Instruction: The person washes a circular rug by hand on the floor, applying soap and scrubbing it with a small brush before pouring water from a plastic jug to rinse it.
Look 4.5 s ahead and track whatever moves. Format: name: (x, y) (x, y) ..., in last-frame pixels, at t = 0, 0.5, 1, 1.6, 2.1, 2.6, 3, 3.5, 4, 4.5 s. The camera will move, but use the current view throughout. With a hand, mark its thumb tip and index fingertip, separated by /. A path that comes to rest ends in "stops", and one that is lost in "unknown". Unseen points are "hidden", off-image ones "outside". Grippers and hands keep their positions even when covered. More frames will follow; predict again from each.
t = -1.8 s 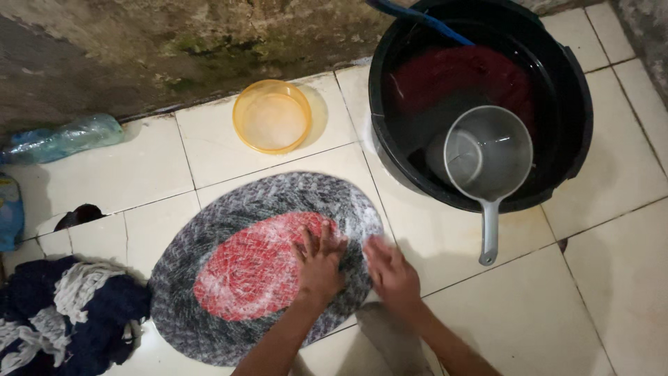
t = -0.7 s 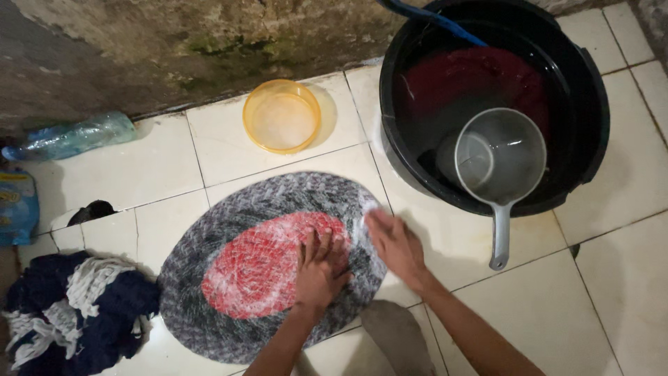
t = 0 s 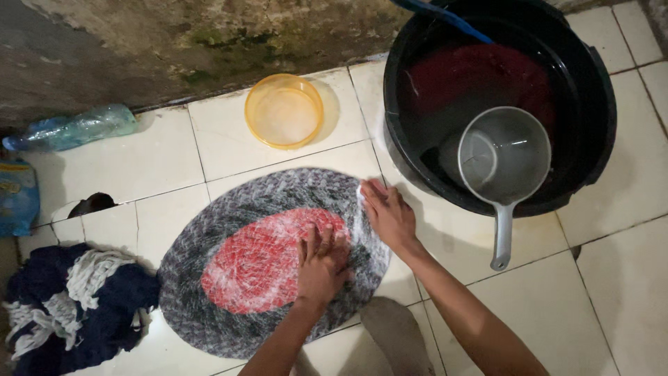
small pink scrub brush: (376, 192) (375, 222) (377, 226) (371, 201) (357, 167) (375, 203) (383, 224) (383, 205) (392, 246) (393, 262)
left hand: (351, 276)/(344, 235) (352, 276)/(347, 225) (353, 272)/(340, 219) (352, 269)/(338, 218) (353, 275)/(339, 218) (353, 276)/(337, 218) (351, 264)/(337, 218) (351, 271)/(336, 221) (354, 274)/(333, 225) (352, 277)/(332, 227)
right hand: (366, 205)/(364, 183) (364, 234)/(361, 212) (368, 237)/(364, 219) (359, 214)/(356, 195) (346, 180)/(343, 160) (367, 218)/(359, 197) (374, 239)/(368, 220) (374, 221)/(369, 201) (383, 260)/(375, 244) (384, 273)/(380, 257)

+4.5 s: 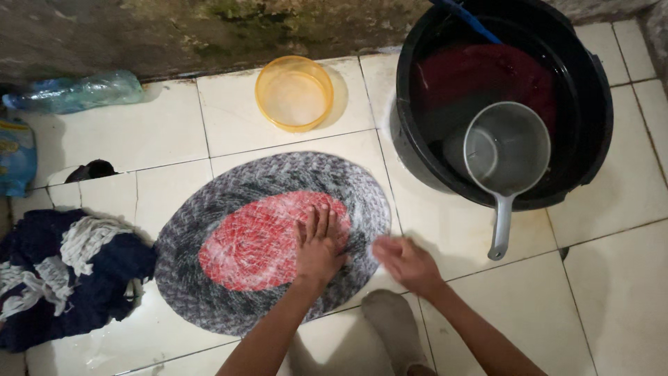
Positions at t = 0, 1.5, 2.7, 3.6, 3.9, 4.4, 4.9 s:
small pink scrub brush: (388, 248) (394, 212) (379, 203) (378, 194) (370, 207) (369, 196) (362, 198)
left hand: (347, 260)/(330, 210) (338, 271)/(330, 237) (333, 271)/(340, 241) stops
right hand: (379, 257)/(376, 242) (400, 235)/(397, 198) (377, 225)/(368, 202) (374, 218)/(371, 196) (371, 229)/(357, 208) (369, 216)/(357, 192) (364, 218)/(349, 198)

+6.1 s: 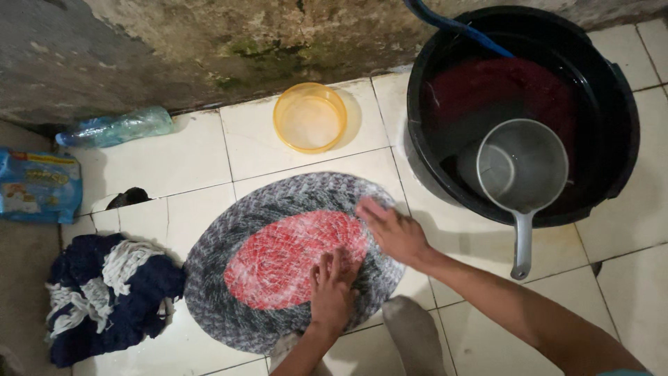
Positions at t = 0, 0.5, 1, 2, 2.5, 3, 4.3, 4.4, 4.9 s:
small pink scrub brush: (373, 211) (374, 211) (367, 187) (381, 224) (385, 219) (393, 230) (396, 270) (395, 268) (392, 266)
left hand: (355, 293)/(358, 260) (355, 292)/(359, 258) (355, 292)/(357, 258) (365, 319)/(352, 258) (368, 317)/(351, 250) (365, 312)/(348, 251) stops
right hand: (373, 229)/(361, 206) (371, 230)/(362, 203) (368, 206)/(356, 183) (384, 247)/(369, 223) (386, 241)/(373, 216) (396, 252)/(380, 228) (402, 292)/(385, 275) (399, 289)/(381, 272) (394, 286)/(378, 267)

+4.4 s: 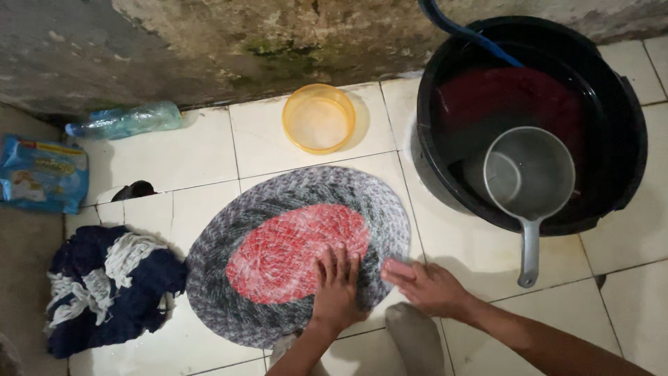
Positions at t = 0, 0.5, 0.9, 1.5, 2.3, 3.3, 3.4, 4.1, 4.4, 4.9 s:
small pink scrub brush: (399, 270) (395, 268) (391, 229) (386, 227) (381, 222) (378, 213) (374, 208) (360, 175) (363, 189) (351, 163)
left hand: (366, 314)/(353, 252) (366, 313)/(353, 251) (364, 311)/(351, 252) (367, 312)/(352, 252) (347, 274)/(334, 239) (345, 275)/(332, 240) (344, 275)/(332, 241) (338, 267)/(319, 239) (332, 263)/(313, 236) (330, 257)/(314, 232)
right hand: (402, 291)/(384, 274) (397, 289)/(382, 268) (392, 246)/(379, 223) (390, 251)/(374, 228) (385, 243)/(369, 224) (382, 234)/(362, 212) (377, 228)/(358, 207) (362, 195)/(346, 173) (362, 212)/(350, 187) (351, 183)/(338, 161)

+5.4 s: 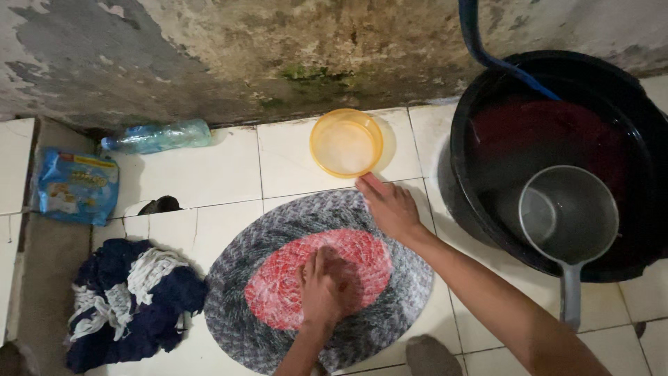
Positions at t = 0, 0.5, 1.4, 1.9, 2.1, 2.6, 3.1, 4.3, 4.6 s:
small pink scrub brush: (373, 185) (389, 221) (387, 203) (394, 241) (396, 216) (404, 231) (402, 270) (411, 291) (408, 257)
right hand: (368, 204)/(358, 181) (390, 246)/(374, 220) (385, 222)/(375, 198) (396, 266)/(379, 241) (394, 238)/(382, 213) (404, 251)/(389, 228) (402, 293)/(387, 269) (415, 316)/(396, 293) (409, 281)/(394, 257)

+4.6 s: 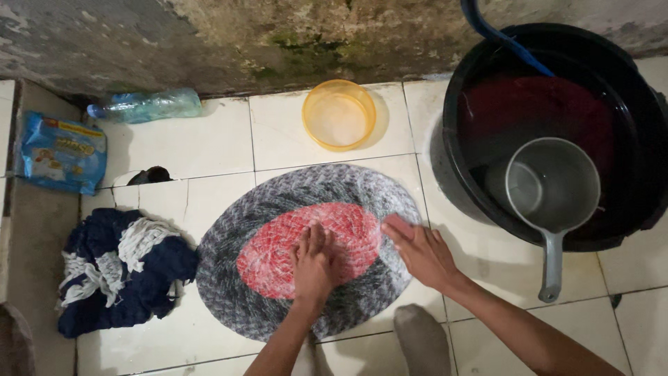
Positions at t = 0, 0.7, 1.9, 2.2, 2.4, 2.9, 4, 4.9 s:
small pink scrub brush: (399, 228) (403, 236) (407, 262) (413, 265) (413, 264) (409, 280) (404, 238) (398, 257)
left hand: (339, 255)/(328, 231) (367, 319)/(342, 257) (366, 324)/(344, 261) stops
right hand: (399, 250)/(385, 227) (406, 259)/(391, 235) (415, 282)/(391, 267) (422, 285)/(399, 276) (409, 276)/(399, 268) (413, 302)/(395, 292) (410, 259)/(389, 240) (403, 281)/(383, 263)

